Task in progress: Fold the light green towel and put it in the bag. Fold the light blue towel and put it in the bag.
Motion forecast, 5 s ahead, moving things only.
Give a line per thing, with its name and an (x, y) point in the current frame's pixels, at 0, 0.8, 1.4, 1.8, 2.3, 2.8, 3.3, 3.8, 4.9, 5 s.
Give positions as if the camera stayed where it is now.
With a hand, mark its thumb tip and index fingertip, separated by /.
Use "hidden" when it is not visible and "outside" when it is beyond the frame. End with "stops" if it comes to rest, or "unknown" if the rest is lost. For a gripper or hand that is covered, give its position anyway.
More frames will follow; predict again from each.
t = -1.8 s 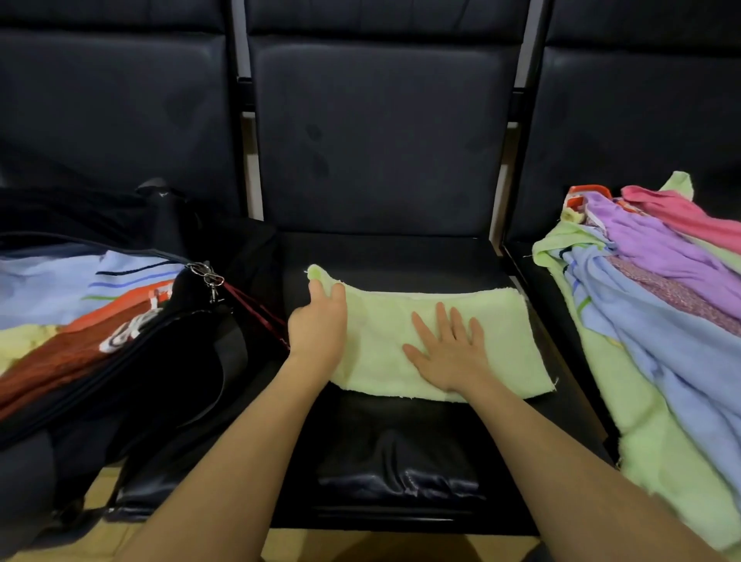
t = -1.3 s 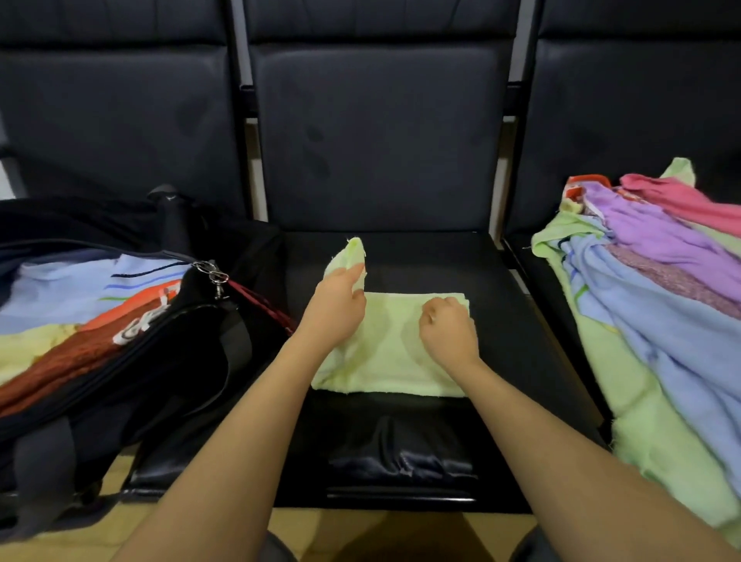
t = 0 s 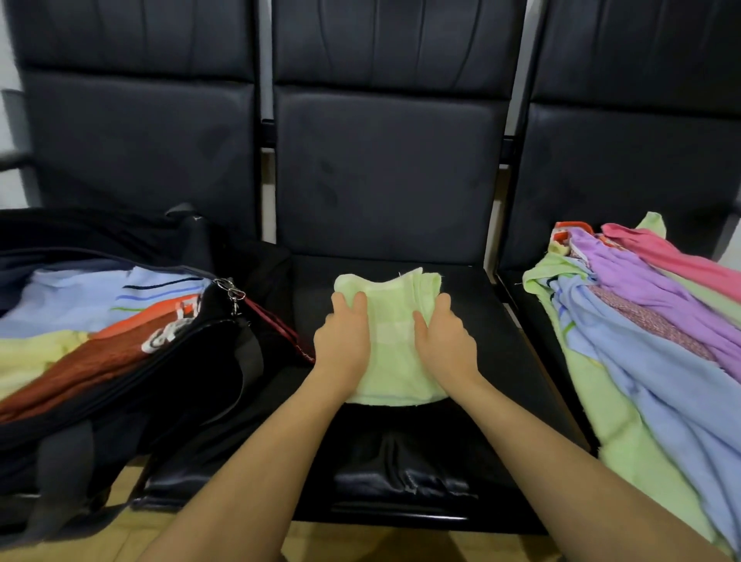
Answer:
light green towel: (390, 338) (144, 293) (86, 381) (94, 372) (33, 360) stops
light blue striped towel: (666, 382) (666, 382) (666, 382) (666, 382) (666, 382) (666, 382) (691, 433) (710, 395) (446, 386) (441, 388)
left hand: (355, 321)/(354, 301) outside outside outside (171, 264)/(188, 269) (517, 272)/(526, 277) (589, 337)/(612, 297) (603, 254)/(625, 245) (399, 343)/(407, 330) (401, 369)/(412, 366)
right hand: (417, 310)/(429, 309) (68, 239)/(118, 230) outside/(12, 314) (24, 349)/(55, 323) (246, 268)/(259, 273) (570, 292)/(564, 298) (628, 342)/(634, 335) (649, 268)/(651, 263) (437, 329)/(444, 325) (444, 330)/(441, 333)

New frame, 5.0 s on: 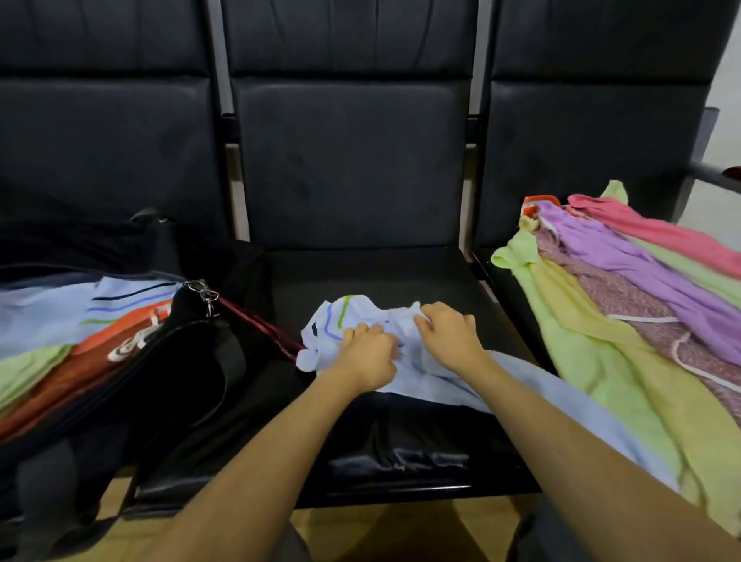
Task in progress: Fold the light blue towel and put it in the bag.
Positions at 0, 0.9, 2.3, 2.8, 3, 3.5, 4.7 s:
light blue striped towel: (423, 369) (402, 346) (405, 351) (397, 352) (395, 346) (386, 248) (424, 285)
left hand: (384, 354)/(395, 350) (373, 350)/(376, 343) (369, 292)/(375, 292) (350, 301)/(343, 262) (325, 285)/(326, 225) (252, 106)/(259, 54) (396, 166)/(383, 184)
right hand: (423, 312)/(421, 316) (398, 310)/(409, 323) (393, 300)/(388, 287) (392, 283)/(400, 307) (422, 242)/(420, 267) (495, 85)/(521, 129) (436, 97)/(450, 102)

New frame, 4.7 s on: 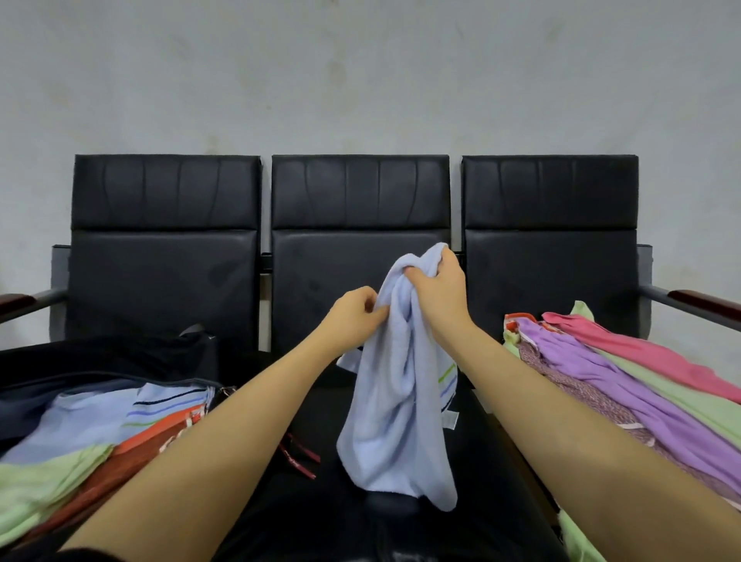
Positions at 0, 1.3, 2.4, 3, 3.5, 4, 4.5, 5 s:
light blue striped towel: (399, 388) (392, 339) (395, 347) (393, 365) (390, 372) (391, 388) (383, 343) (390, 354)
left hand: (389, 303)/(380, 315) (285, 228)/(303, 227) (282, 251)/(296, 258) (278, 259)/(287, 268) (281, 270)/(283, 284) (293, 309)/(301, 296) (309, 280)/(308, 266) (303, 348)/(313, 342)
right hand: (412, 262)/(422, 264) (525, 232)/(526, 212) (520, 258)/(523, 250) (515, 274)/(505, 265) (515, 282)/(502, 280) (491, 302)/(483, 305) (470, 281)/(458, 274) (475, 332)/(462, 329)

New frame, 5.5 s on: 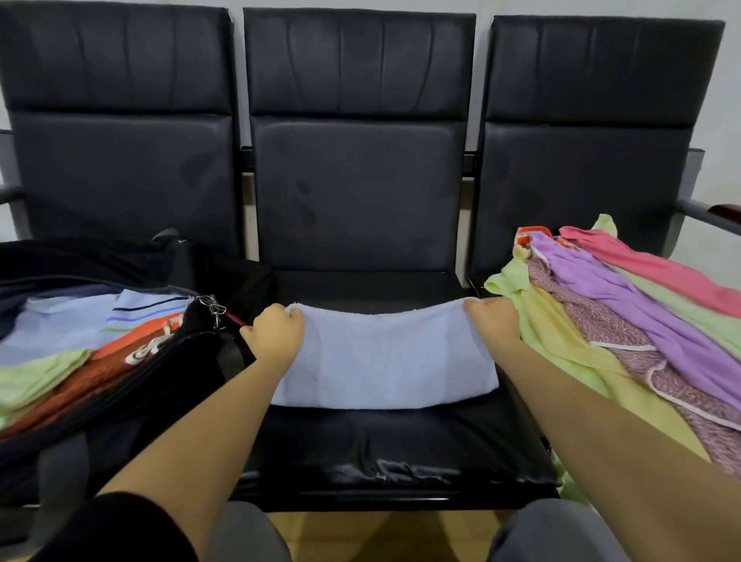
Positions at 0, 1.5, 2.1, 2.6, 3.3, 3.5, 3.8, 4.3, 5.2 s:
light blue striped towel: (384, 357) (389, 374) (387, 374) (355, 374) (395, 369) (398, 369) (391, 371) (342, 341) (84, 272)
left hand: (285, 310)/(290, 325) (319, 367)/(311, 359) (315, 358)/(308, 360) (307, 319)/(298, 327) (399, 353)/(405, 363) (361, 362)/(351, 344) (370, 371)/(356, 347) (313, 328)/(311, 300) (91, 273)/(84, 244)
right hand: (473, 302)/(469, 313) (422, 347)/(418, 356) (395, 369)/(402, 343) (334, 362)/(341, 346) (429, 345)/(437, 353) (425, 340)/(449, 343) (413, 360)/(439, 362) (374, 315)/(389, 313) (153, 247)/(164, 253)

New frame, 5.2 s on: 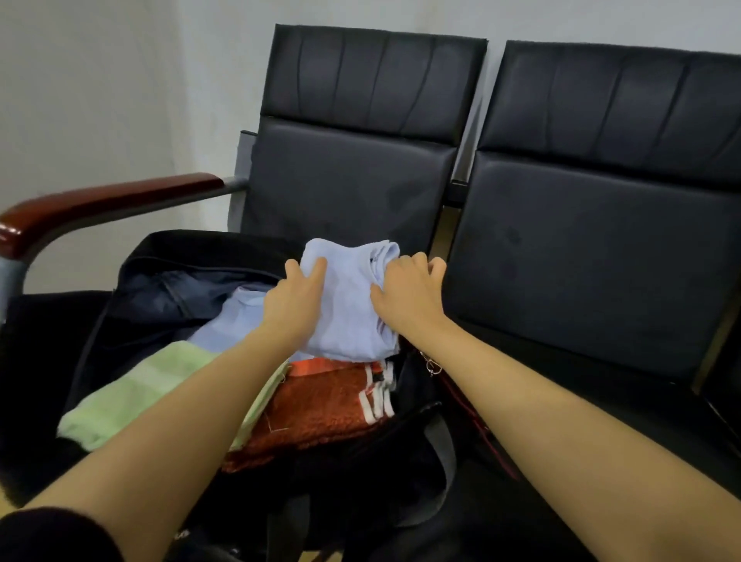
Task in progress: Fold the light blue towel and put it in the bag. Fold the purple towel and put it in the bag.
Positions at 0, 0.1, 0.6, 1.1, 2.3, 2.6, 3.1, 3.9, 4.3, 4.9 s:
light blue striped towel: (347, 301) (350, 298) (353, 314) (357, 315) (357, 306) stops
left hand: (315, 287)/(316, 256) (320, 287)/(321, 258) (334, 322)/(325, 307) (364, 326)/(363, 299) outside outside outside outside outside (597, 404)/(589, 366)
right hand: (384, 278)/(394, 287) (381, 277)/(390, 275) (379, 310)/(396, 286) (377, 310)/(378, 284) outside outside outside outside outside (652, 418)/(658, 388)

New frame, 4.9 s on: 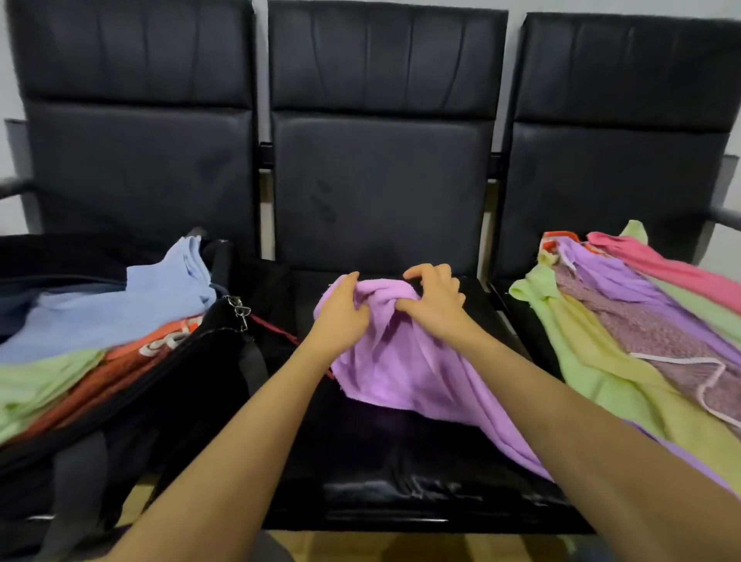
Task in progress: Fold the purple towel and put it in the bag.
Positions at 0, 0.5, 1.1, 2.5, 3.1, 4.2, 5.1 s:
purple towel: (423, 365) (462, 411) (454, 384) (443, 378) (431, 388) (472, 302) (419, 292)
left hand: (361, 301)/(360, 275) (400, 393)/(393, 370) (378, 365)/(379, 355) (358, 294)/(353, 287) (384, 322)/(385, 312) (368, 103)/(364, 119) (263, 127)/(277, 130)
right hand: (395, 298)/(402, 277) (418, 393)/(409, 375) (404, 354)/(423, 344) (452, 307)/(439, 298) (411, 316)/(410, 331) (550, 146)/(521, 143) (577, 144)/(545, 149)

